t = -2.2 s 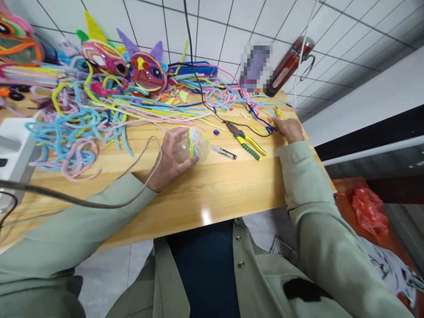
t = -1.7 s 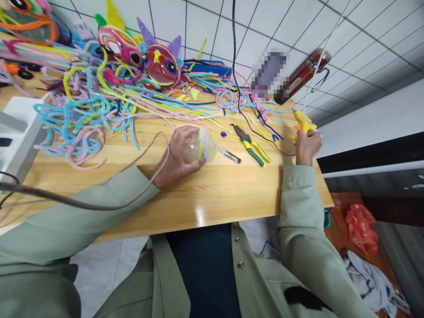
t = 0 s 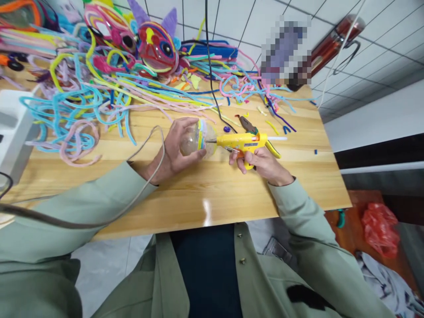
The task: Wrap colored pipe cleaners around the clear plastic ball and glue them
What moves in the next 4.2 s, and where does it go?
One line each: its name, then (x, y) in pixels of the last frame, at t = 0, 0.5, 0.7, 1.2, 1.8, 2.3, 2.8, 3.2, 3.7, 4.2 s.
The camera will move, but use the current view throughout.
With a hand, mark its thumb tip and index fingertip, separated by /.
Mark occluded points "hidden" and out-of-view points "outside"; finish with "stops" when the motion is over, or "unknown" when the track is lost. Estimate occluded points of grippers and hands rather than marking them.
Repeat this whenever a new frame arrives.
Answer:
clear plastic ball with pipe cleaner stripes: (197, 140) (198, 138) (198, 138) (198, 138) (198, 139) (198, 140) (198, 140) (199, 140) (198, 139) (192, 132)
yellow hot glue gun: (244, 143) (244, 142) (243, 142) (242, 142) (242, 142) (243, 142) (243, 144) (245, 146) (247, 146) (242, 155)
left hand: (204, 152)/(199, 122) (204, 154)/(200, 121) (204, 153)/(200, 121) (205, 155)/(202, 121) (205, 155)/(202, 120) (205, 155)/(202, 121) (205, 155)/(203, 121) (206, 155)/(203, 122) (205, 153)/(200, 120) (203, 147)/(193, 115)
right hand: (246, 155)/(236, 164) (245, 153)/(238, 164) (243, 155)/(238, 164) (243, 155)/(238, 164) (242, 155)/(239, 166) (241, 154)/(240, 165) (240, 156)/(243, 169) (240, 160)/(244, 170) (241, 158)/(245, 168) (233, 165)/(235, 165)

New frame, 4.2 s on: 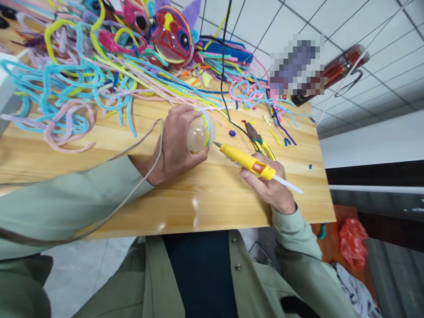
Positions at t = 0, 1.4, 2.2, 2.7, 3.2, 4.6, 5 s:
yellow hot glue gun: (248, 163) (243, 162) (241, 162) stops

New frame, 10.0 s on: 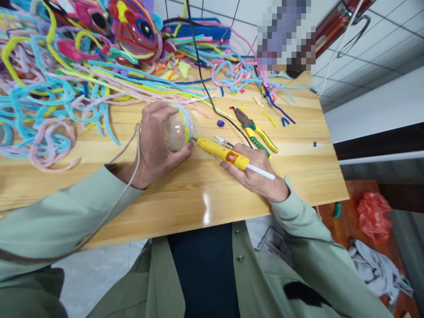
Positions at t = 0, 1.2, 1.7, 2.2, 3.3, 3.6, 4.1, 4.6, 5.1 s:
yellow hot glue gun: (224, 154) (225, 152) (226, 152) (225, 153) (233, 146) stops
right hand: (220, 164)/(228, 165) (221, 162)/(226, 161) (222, 162)/(226, 160) (220, 162)/(227, 162) (223, 159)/(218, 153) (222, 160)/(216, 156) (222, 161)/(218, 156) stops

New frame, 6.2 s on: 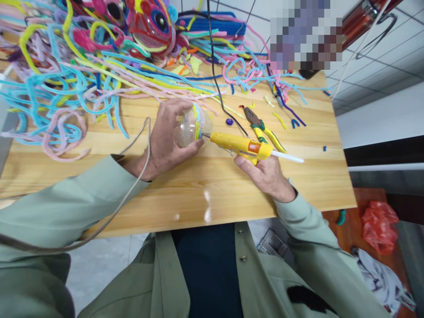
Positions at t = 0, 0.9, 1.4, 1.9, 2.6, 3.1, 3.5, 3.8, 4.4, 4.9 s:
yellow hot glue gun: (242, 147) (243, 146) (243, 146) (244, 146) (243, 147) (245, 146) (244, 146) (247, 145) (308, 122) (351, 107)

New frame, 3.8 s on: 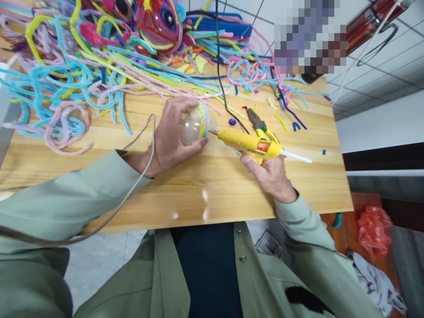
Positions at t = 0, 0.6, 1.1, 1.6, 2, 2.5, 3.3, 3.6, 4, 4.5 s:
yellow hot glue gun: (250, 145) (310, 125) (352, 112) (321, 123) stops
small black thread snips: hidden (239, 146) (239, 146) (239, 146) (238, 144) (235, 145) (231, 133) (225, 135) (214, 143) (212, 144)
left hand: (206, 142)/(199, 106) (205, 142)/(198, 102) (204, 141)/(195, 103) stops

